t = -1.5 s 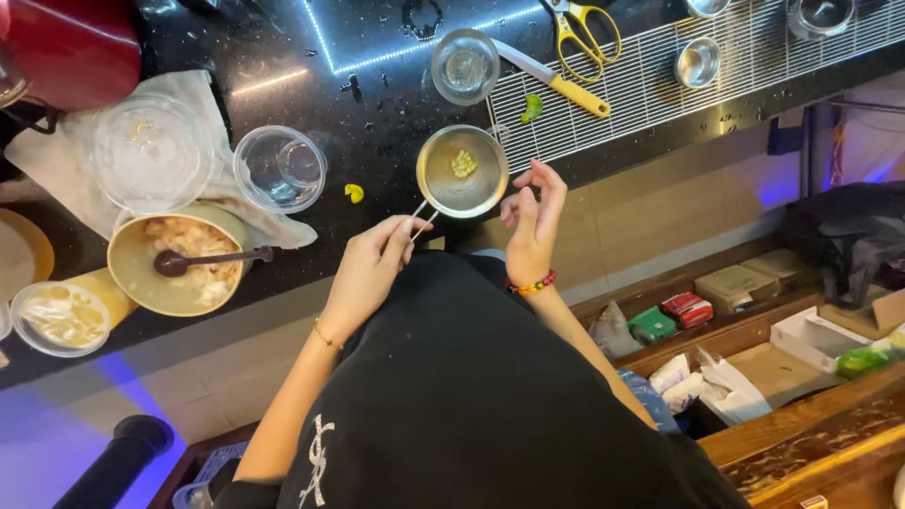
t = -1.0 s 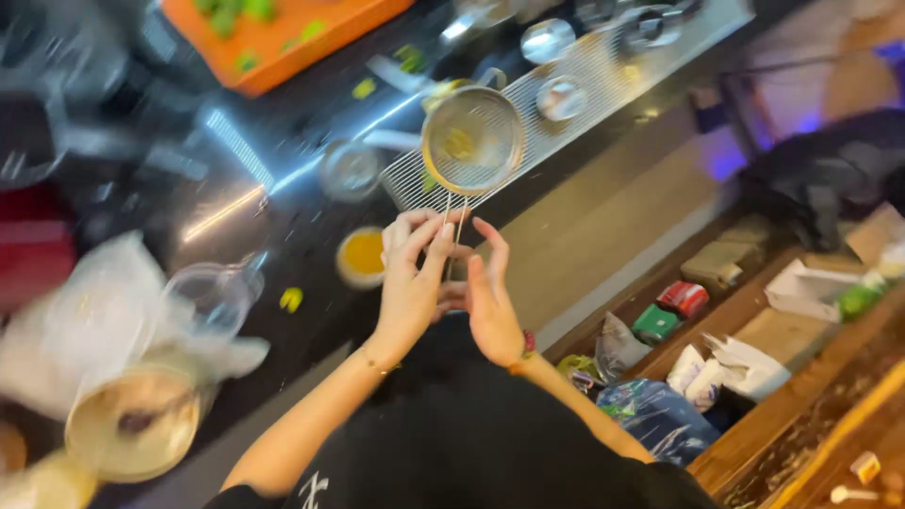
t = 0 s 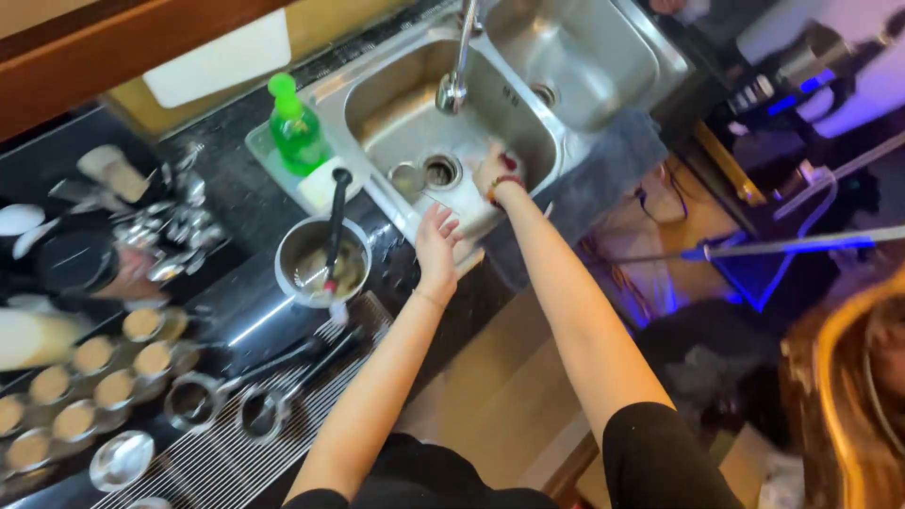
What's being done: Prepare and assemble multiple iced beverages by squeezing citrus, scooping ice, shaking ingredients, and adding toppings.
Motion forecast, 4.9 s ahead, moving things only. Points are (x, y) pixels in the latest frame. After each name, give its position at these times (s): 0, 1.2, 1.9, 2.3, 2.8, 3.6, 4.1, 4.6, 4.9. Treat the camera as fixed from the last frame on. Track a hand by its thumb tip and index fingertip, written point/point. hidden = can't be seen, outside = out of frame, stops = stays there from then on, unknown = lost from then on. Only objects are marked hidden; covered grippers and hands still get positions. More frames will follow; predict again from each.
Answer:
small metal mesh strainer: (409, 180) hidden (483, 165) (508, 303) (508, 303) hidden hidden hidden hidden
clear domed shaker strainer lid: (89, 478) (89, 478) (89, 478) (89, 478) (89, 478) outside outside hidden hidden
left hand: (432, 217)/(439, 202) (418, 152)/(431, 146) (509, 186)/(494, 170) (531, 214)/(510, 185) (562, 479)/(536, 461) outside outside outside outside
right hand: (470, 154)/(492, 137) (449, 145)/(445, 153) (521, 173)/(507, 172) (528, 168)/(507, 161) (505, 355)/(498, 365) outside outside outside outside

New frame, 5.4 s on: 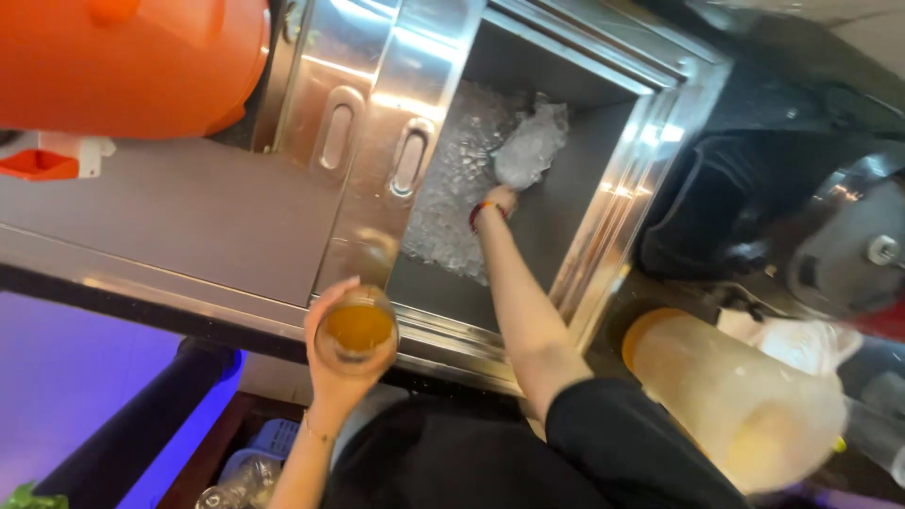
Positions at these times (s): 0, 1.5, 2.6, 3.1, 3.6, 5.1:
clear cocktail shaker body: (356, 331) (591, 160) (578, 196) (591, 201) (706, 342) (864, 457)
metal ice scoop: (529, 148) (615, 191) (638, 270) (605, 206) (669, 193) hidden
left hand: (398, 336)/(338, 287) (531, 207)/(540, 128) (532, 228)/(542, 163) (534, 232)/(548, 164) (588, 331)/(636, 281) (775, 433)/(793, 399)
right hand: (488, 179)/(472, 193) (631, 236)/(621, 244) (672, 301)/(671, 301) (574, 271)/(596, 252) (622, 375)/(654, 376) (834, 426)/(896, 425)

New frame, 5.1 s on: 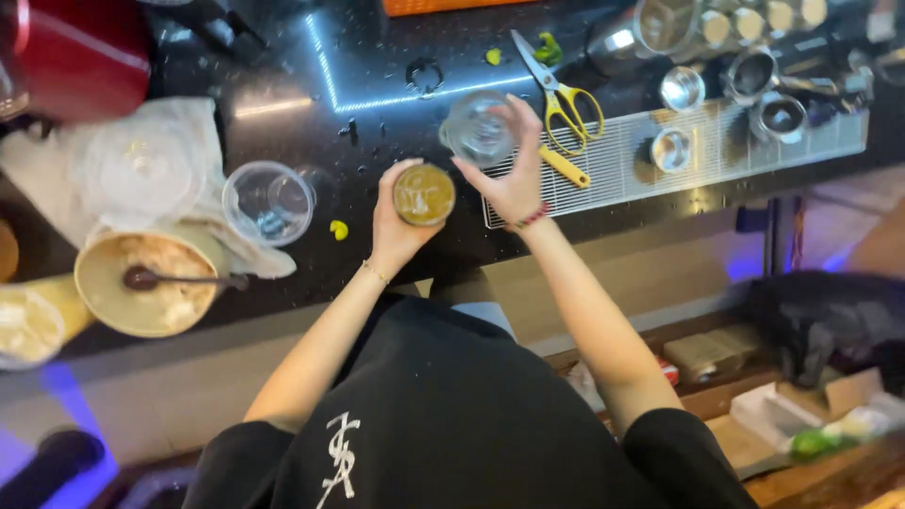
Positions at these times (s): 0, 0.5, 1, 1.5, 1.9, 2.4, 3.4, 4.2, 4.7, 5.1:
clear cocktail shaker body: (423, 195) (398, 210) (406, 196) (408, 199) (405, 198) (409, 200) (573, 194) (571, 122) (551, 206) (645, 81)
clear domed shaker strainer lid: (484, 130) (395, 189) (398, 190) (411, 192) (409, 190) (406, 194) (638, 138) (629, 52) (598, 129) (568, 134)
small clear shaker cap: hidden (417, 151) (417, 151) (449, 159) (379, 198) (389, 194) (677, 119) (647, 107) (629, 100) (594, 110)
left hand: (446, 216)/(409, 165) (433, 215)/(395, 167) (435, 216)/(395, 166) (430, 216)/(387, 168) (432, 214)/(390, 166) (434, 213)/(393, 165) (450, 222)/(414, 153) (454, 221)/(444, 157) (460, 216)/(449, 150) (457, 213)/(447, 146)
right hand: (457, 163)/(509, 99) (413, 209)/(376, 178) (418, 215)/(406, 162) (441, 181)/(448, 139) (424, 216)/(379, 167) (409, 221)/(391, 192) (706, 137)/(667, 95) (696, 60)/(650, 32) (703, 84)/(668, 46) (671, 79)/(647, 45)

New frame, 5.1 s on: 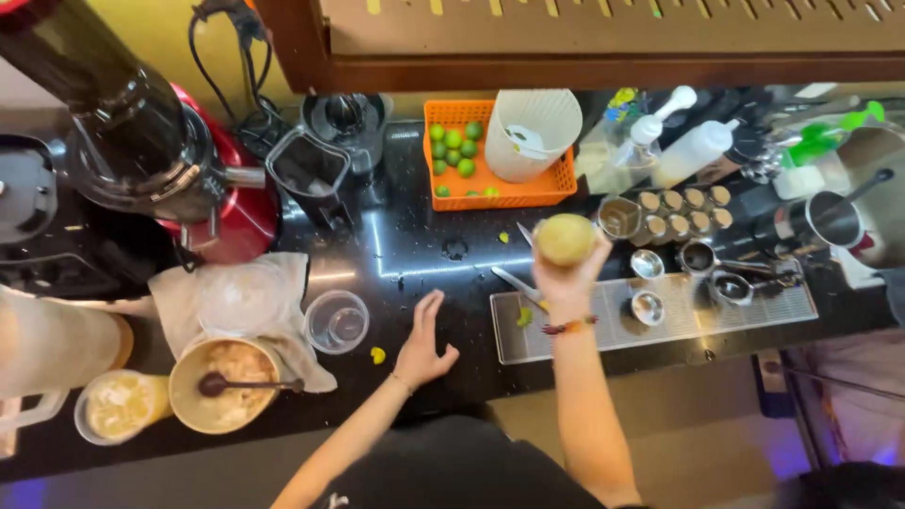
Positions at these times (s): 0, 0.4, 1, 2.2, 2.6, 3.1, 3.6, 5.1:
clear cocktail shaker body: (564, 243) (477, 323) (472, 307) (478, 333) (453, 343) (457, 341) (520, 362) outside
clear domed shaker strainer lid: (519, 278) (497, 282) (503, 260) (500, 308) (461, 335) (463, 334) (523, 356) outside
small clear shaker cap: (526, 260) (505, 267) (515, 236) (512, 295) (466, 332) (469, 322) (498, 341) (718, 492)
left hand: (452, 349)/(440, 296) (449, 347)/(434, 296) (446, 347)/(431, 295) (446, 316)/(449, 294) (466, 350)/(465, 315) (476, 341)/(464, 312) (492, 337)/(503, 324) (719, 467)/(731, 491)
right hand: (574, 239)/(563, 223) (541, 241)/(543, 221) (511, 255)/(511, 236) (470, 324)/(527, 286) (434, 347)/(474, 317) (453, 338)/(462, 318) (491, 371)/(540, 343) outside

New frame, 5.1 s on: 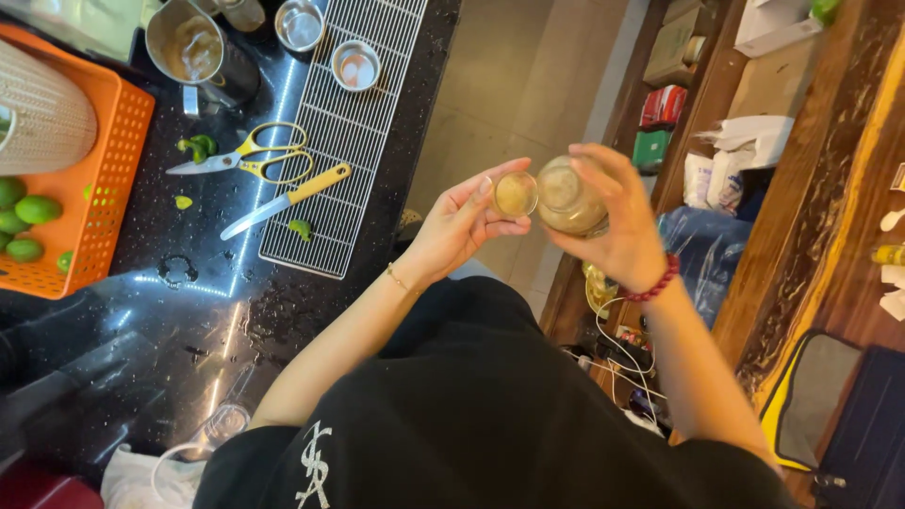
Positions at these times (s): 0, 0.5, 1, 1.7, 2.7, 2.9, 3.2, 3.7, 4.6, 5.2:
clear cocktail shaker body: (575, 206) (412, 285) (389, 277) (526, 155) (554, 108) (561, 99) (483, 127) (326, 352) (297, 352) (257, 464)
clear domed shaker strainer lid: (567, 189) (406, 276) (382, 269) (529, 147) (557, 104) (568, 95) (492, 118) (330, 321) (283, 366) outside
small clear shaker cap: (515, 195) hidden hidden (488, 99) (404, 200) (390, 216) (371, 239) (259, 436) stops
left hand: (488, 182)/(524, 165) outside unknown
right hand: (548, 230)/(571, 166) (393, 310)/(409, 253) (370, 307)/(377, 245) (493, 174)/(543, 108) (520, 119)/(567, 62) (522, 109)/(576, 51) (459, 156)/(479, 82) (338, 370)/(279, 333) (309, 393)/(285, 373) (289, 482)/(218, 476)

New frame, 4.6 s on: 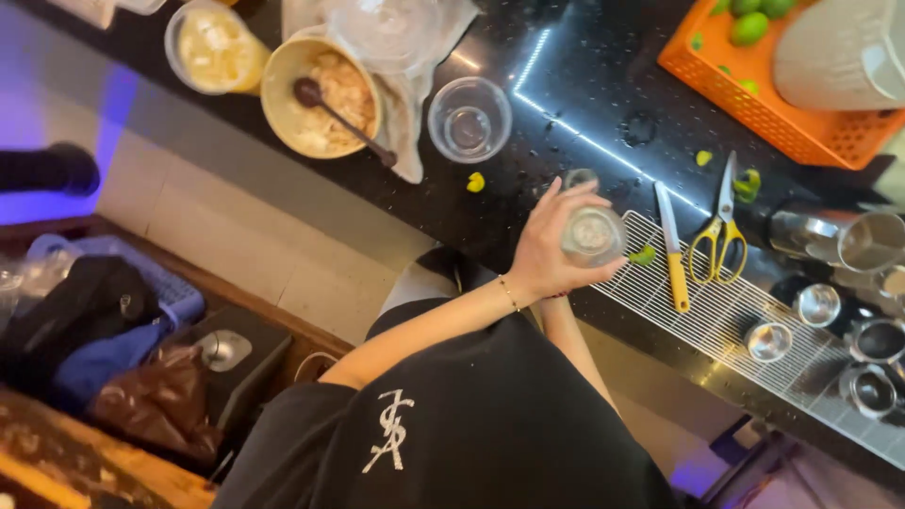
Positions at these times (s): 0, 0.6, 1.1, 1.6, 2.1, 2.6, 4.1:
clear cocktail shaker body: (587, 242) (564, 210) (470, 123) (452, 112) (450, 102) (457, 81) (587, 156)
clear domed shaker strainer lid: (594, 236) (450, 198) (391, 107) (389, 103) (383, 98) (382, 92) (616, 150)
left hand: (611, 253)/(589, 198) (407, 212)/(462, 148) (342, 93)/(389, 65) (341, 82)/(393, 61) (326, 74)/(389, 55) (317, 66)/(388, 51) (497, 211)/(414, 163)
right hand: (541, 225)/(568, 204) (515, 219)/(590, 176) (464, 159)/(477, 74) (465, 162)/(462, 53) (458, 152)/(438, 50) (449, 111)/(408, 39) (588, 208)/(683, 182)

